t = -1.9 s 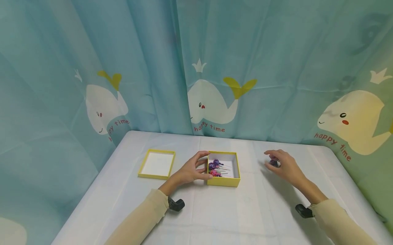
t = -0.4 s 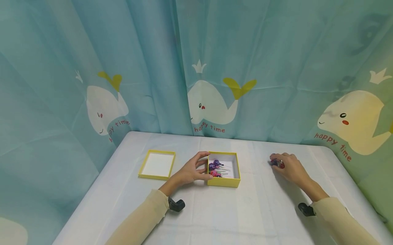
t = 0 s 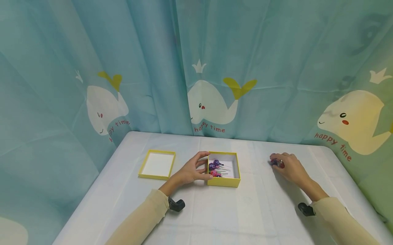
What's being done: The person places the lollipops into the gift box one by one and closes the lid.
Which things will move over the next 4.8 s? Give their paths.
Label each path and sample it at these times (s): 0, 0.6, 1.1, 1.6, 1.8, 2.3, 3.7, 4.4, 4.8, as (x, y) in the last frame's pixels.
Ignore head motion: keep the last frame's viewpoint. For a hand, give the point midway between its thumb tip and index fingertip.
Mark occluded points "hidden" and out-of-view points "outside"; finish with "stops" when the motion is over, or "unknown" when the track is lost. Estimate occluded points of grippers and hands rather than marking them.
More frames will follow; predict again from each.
purple lollipop: (273, 163) (273, 161) (271, 156) (267, 153) (265, 152) (257, 150) (220, 156) (216, 159) (215, 161)
right hand: (273, 163) (273, 162) (270, 158) (267, 154) (265, 153) (257, 152) (220, 157) (215, 161) (214, 162)

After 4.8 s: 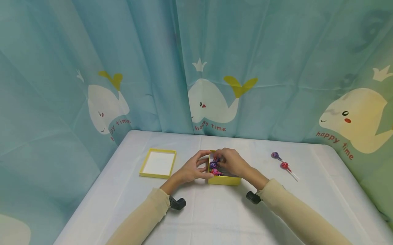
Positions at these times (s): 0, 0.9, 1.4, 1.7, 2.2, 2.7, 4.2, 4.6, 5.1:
right hand: (215, 161) (215, 161) (217, 162) (219, 162) (224, 165) (236, 164) (283, 165) stops

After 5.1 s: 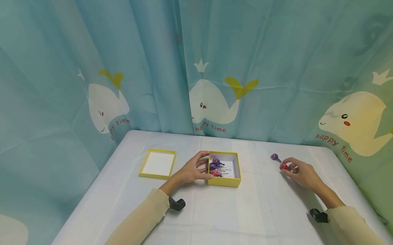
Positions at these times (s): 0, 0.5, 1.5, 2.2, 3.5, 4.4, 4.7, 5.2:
red lollipop: (284, 167) (284, 167) (285, 167) (279, 157) (264, 145) (239, 148) (229, 151) (219, 160)
right hand: (283, 169) (284, 169) (284, 169) (279, 159) (263, 147) (238, 151) (229, 154) (219, 162)

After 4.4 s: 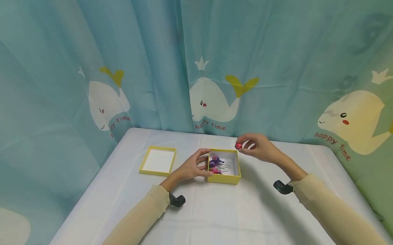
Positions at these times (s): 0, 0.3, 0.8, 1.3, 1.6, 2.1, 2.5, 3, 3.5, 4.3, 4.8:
red lollipop: (238, 146) (229, 149) (219, 157) (218, 163) (217, 164) (217, 165) stops
right hand: (238, 149) (228, 152) (219, 159) (217, 165) (216, 166) (216, 167) (217, 169) (217, 170) (217, 170) (218, 158) (226, 156)

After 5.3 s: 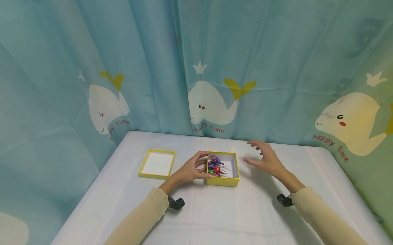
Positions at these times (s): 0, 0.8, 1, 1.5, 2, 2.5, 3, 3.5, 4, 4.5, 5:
purple lollipop: (272, 157) (272, 157) (272, 157) (271, 158) (271, 158) (271, 158) (271, 156) (268, 146) (263, 142) (256, 142) (236, 145)
right hand: (246, 152) (266, 155) (269, 155) (270, 159) (271, 160) (271, 161) (270, 159) (266, 149) (262, 144) (255, 144) (235, 148)

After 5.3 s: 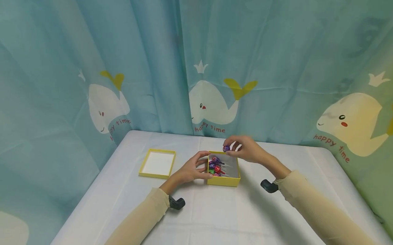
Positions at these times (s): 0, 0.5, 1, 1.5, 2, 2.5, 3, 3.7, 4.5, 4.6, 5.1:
purple lollipop: (227, 148) (219, 155) (217, 161) stops
left hand: (211, 164) (211, 164) (210, 164) (211, 164) (211, 164) (211, 164) (211, 164) (211, 164) (211, 163) (210, 162) (203, 158)
right hand: (225, 152) (217, 158) (214, 164) (214, 165) (215, 165) (216, 164) (216, 164) (217, 162) (219, 161) (219, 161) (214, 160)

